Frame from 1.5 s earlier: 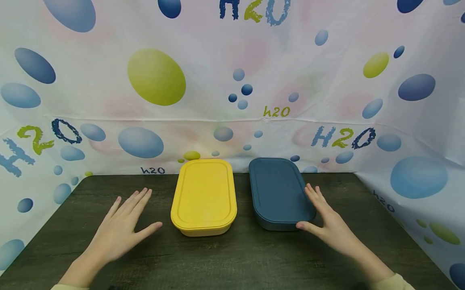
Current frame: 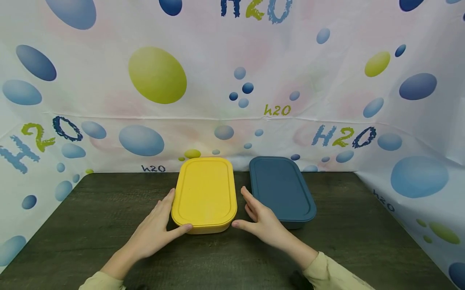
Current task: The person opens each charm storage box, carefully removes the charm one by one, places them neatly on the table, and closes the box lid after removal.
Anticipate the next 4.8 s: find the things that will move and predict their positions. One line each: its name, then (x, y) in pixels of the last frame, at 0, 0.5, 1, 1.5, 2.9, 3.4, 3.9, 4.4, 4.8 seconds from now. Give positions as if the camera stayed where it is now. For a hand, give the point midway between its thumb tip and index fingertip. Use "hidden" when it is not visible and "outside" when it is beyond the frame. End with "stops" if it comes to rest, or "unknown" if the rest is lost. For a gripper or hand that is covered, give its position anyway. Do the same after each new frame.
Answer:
yellow box lid: (205, 191) (205, 191) (205, 191) (205, 192) (201, 181) (197, 180) (178, 178) (158, 180) (142, 169)
right hand: (236, 205) (231, 207) (229, 208) (229, 208) (230, 189) (222, 183) (203, 182) (180, 178) (157, 195)

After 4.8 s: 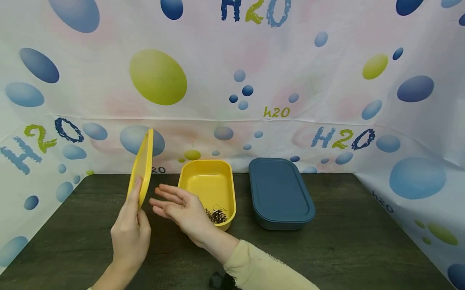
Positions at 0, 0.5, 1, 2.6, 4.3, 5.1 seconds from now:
yellow box lid: (142, 170) (126, 181) (122, 187) (91, 213) (87, 214) (87, 214)
left hand: (138, 194) (114, 195) (103, 200) (59, 239) (53, 235) (145, 200)
right hand: (158, 196) (136, 227) (129, 230) (113, 232) (105, 235) (172, 214)

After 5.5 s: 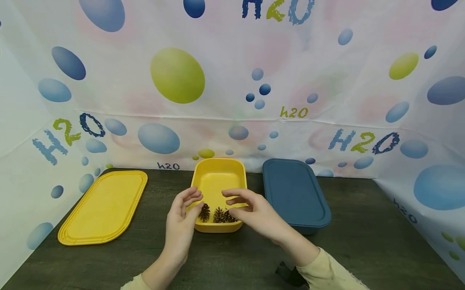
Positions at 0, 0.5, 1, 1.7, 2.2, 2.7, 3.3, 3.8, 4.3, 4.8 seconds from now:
dark blue box lid: (296, 192) (296, 192) (296, 192) (296, 192) (294, 191) (294, 191) (294, 192) (295, 190) (295, 185) (291, 180)
left hand: (198, 195) (233, 198) (253, 199) (272, 202) (277, 207) stops
right hand: (224, 202) (253, 198) (273, 194) (306, 185) (315, 188) (315, 190) (319, 188) (321, 185) (325, 178) (322, 171)

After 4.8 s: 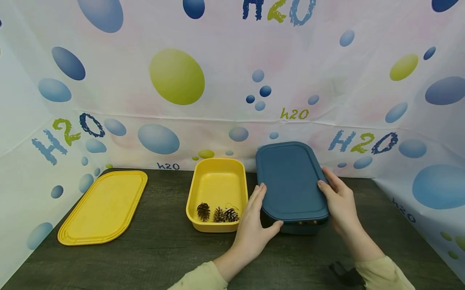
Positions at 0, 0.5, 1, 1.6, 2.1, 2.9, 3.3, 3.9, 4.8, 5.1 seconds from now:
dark blue box lid: (291, 180) (279, 180) (266, 179) (260, 175) (259, 161) (224, 165) (212, 171) (182, 185) (163, 198) (163, 199)
left hand: (274, 203) (285, 209) (285, 206) (277, 196) (254, 191) (216, 183) (185, 194) (146, 212) (129, 227) (130, 229)
right hand: (322, 172) (309, 169) (295, 167) (294, 162) (247, 193) (244, 190) (242, 187) (216, 191) (183, 194) (180, 198)

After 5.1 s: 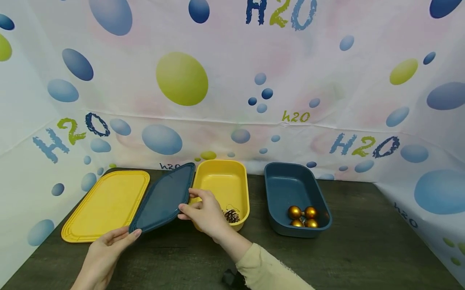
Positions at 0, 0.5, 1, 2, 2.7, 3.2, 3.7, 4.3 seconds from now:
left hand: (132, 227) (127, 227) (126, 228) (126, 231) (127, 232) (129, 233) (133, 224) (187, 209)
right hand: (182, 198) (177, 212) (172, 223) (170, 241) (175, 238) (176, 239) (177, 242) (198, 209)

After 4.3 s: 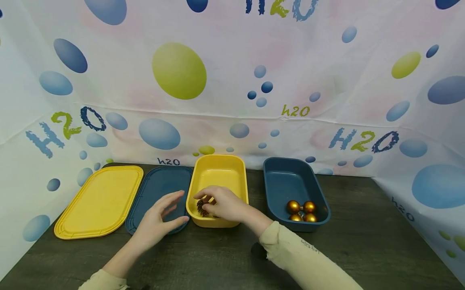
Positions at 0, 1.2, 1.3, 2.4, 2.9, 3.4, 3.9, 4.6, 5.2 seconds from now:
pine cone charm: (203, 207) (203, 199) (204, 197) (199, 238) (197, 244) (199, 243) stops
right hand: (197, 204) (201, 200) (201, 199) (199, 237) (198, 243) (198, 244) (206, 241) (217, 200) (213, 207)

